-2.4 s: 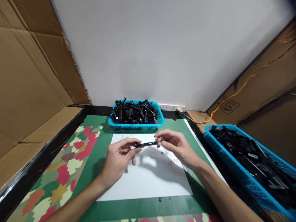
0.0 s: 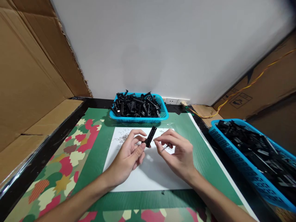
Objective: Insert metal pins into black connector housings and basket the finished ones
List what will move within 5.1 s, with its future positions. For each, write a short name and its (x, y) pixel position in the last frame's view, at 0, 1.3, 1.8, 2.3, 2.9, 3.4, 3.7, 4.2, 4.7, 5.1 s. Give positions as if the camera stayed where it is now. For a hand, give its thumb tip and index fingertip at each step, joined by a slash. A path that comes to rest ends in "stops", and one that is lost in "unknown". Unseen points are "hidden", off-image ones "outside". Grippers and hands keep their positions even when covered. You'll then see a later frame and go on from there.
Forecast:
black connector housing: (151, 136) (151, 138) (151, 143) (149, 145) (150, 148) (147, 151) (147, 151) (147, 150) (147, 150) (122, 130)
thin metal pick tool: (166, 148) (161, 161) hidden hidden hidden (153, 139) (151, 141) (153, 139) (152, 140) (148, 139)
left hand: (147, 142)/(146, 137) (149, 146)/(150, 134) (146, 140)/(153, 140) (145, 149)/(147, 144) (144, 152)/(147, 152) (144, 152)/(147, 155) (145, 153)/(146, 157) (146, 154)/(147, 156) (146, 153)/(147, 157) (129, 129)/(127, 129)
right hand: (157, 142)/(154, 143) (156, 149)/(150, 148) (161, 142)/(155, 143) (158, 143)/(152, 143) (158, 139)/(154, 141) (150, 144)/(150, 149) (149, 145)/(149, 151) (149, 144)/(149, 151) (149, 145)/(149, 152) (153, 131)/(151, 137)

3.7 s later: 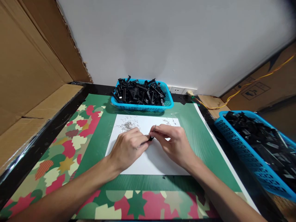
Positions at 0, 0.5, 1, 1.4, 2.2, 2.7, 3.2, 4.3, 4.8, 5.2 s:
black connector housing: (150, 138) (150, 138) (150, 138) (125, 116) (124, 115) (128, 115) (131, 117) (146, 124) (150, 131) (154, 132)
thin metal pick tool: (154, 128) (156, 127) (156, 128) (152, 126) (145, 124) (145, 126) (152, 119) (151, 128) (156, 133) (160, 127)
left hand: (148, 141)/(148, 144) (148, 141)/(149, 144) (149, 140)/(149, 144) (131, 115)/(130, 116) (131, 114)/(129, 112) (132, 115)/(133, 112) (137, 118)/(140, 117) (148, 129)/(147, 137) (152, 137)/(153, 141) (154, 141)/(158, 144)
right hand: (152, 133)/(152, 138) (153, 132)/(152, 139) (152, 132)/(152, 139) (157, 118)/(155, 124) (145, 130)/(144, 130) (144, 129)/(144, 130) (152, 120)/(150, 123) (152, 128)/(150, 131) (157, 132)/(155, 136) (164, 128)/(159, 131)

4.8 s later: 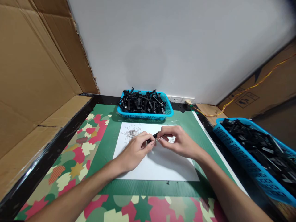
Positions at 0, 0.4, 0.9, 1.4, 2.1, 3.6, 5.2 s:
thin metal pick tool: (159, 139) (162, 134) (160, 138) (158, 139) hidden hidden (277, 146)
left hand: (155, 143)/(156, 146) (158, 146)/(161, 149) (157, 148)/(161, 151) (156, 148)/(160, 153) (156, 148)/(160, 151) (156, 147)/(158, 152) (137, 124)/(140, 117)
right hand: (160, 138)/(158, 142) (166, 135)/(162, 137) (162, 138)/(159, 143) (162, 137)/(162, 145) (168, 131)/(163, 132) (158, 131)/(157, 135) (269, 149)/(271, 150)

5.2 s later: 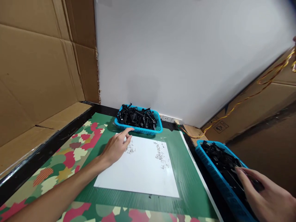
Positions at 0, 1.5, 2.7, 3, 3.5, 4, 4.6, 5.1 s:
black connector housing: hidden (146, 143) (145, 146) (145, 146) (138, 150) (138, 149) (141, 148) (141, 150)
thin metal pick tool: (238, 168) (157, 141) hidden hidden hidden hidden hidden hidden
left hand: (130, 136)/(134, 130) (141, 142)/(141, 143) (143, 147)/(140, 151) (142, 148)/(140, 151) (144, 151)/(143, 155) (143, 150)/(142, 154) (142, 149)/(141, 153) (142, 152)/(142, 156)
right hand: (233, 170)/(235, 171) (156, 142)/(155, 143) (156, 141)/(157, 145) (155, 141)/(155, 145) (142, 147)/(142, 151) (142, 149)/(140, 151) (144, 147)/(143, 150) (144, 150)/(144, 153)

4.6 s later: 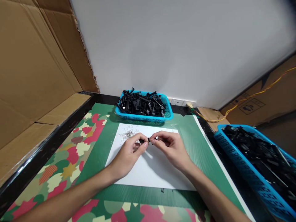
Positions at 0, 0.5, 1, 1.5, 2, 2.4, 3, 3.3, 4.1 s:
black connector housing: (147, 140) (148, 142) (152, 144) (151, 146) (143, 140) (150, 141) (149, 162) (149, 167) (149, 170)
left hand: (149, 142)/(148, 146) (149, 145)/(149, 149) (147, 142)/(151, 142) (149, 139)/(147, 139) (144, 135)/(147, 135) (150, 140)/(157, 140) (147, 139)/(145, 148) (150, 146)/(149, 150) (151, 147)/(147, 153)
right hand: (151, 140)/(150, 142) (151, 142)/(151, 145) (157, 134)/(158, 138) (152, 138)/(153, 141) (154, 139)/(154, 142) (158, 136)/(157, 138) (151, 148)/(150, 149) (149, 150)/(148, 154) (147, 155)/(145, 156)

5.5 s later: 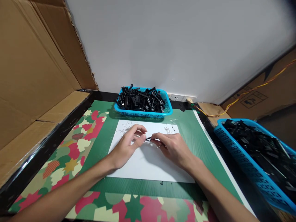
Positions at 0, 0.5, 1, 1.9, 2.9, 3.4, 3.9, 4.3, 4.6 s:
black connector housing: (151, 139) (150, 140) (147, 143) (149, 139) (150, 139) (142, 145) (149, 151) (145, 153) (146, 153)
thin metal pick tool: hidden hidden (157, 130) (165, 123) (167, 150) (162, 141) (157, 132) (156, 131) hidden
left hand: (146, 136)/(147, 134) (147, 145)/(147, 145) (144, 145)/(145, 148) (144, 144)/(145, 145) (147, 139)/(148, 136) (143, 131)/(150, 136) (147, 134)/(151, 141) (147, 132)/(149, 140) (147, 132)/(148, 141)
right hand: (159, 140)/(153, 142) (158, 137)/(153, 135) (150, 135)/(153, 137) (159, 126)/(161, 130) (164, 152)/(165, 155) (155, 131)/(156, 130) (150, 138)/(154, 140) (150, 136)/(153, 139) (150, 134)/(152, 136)

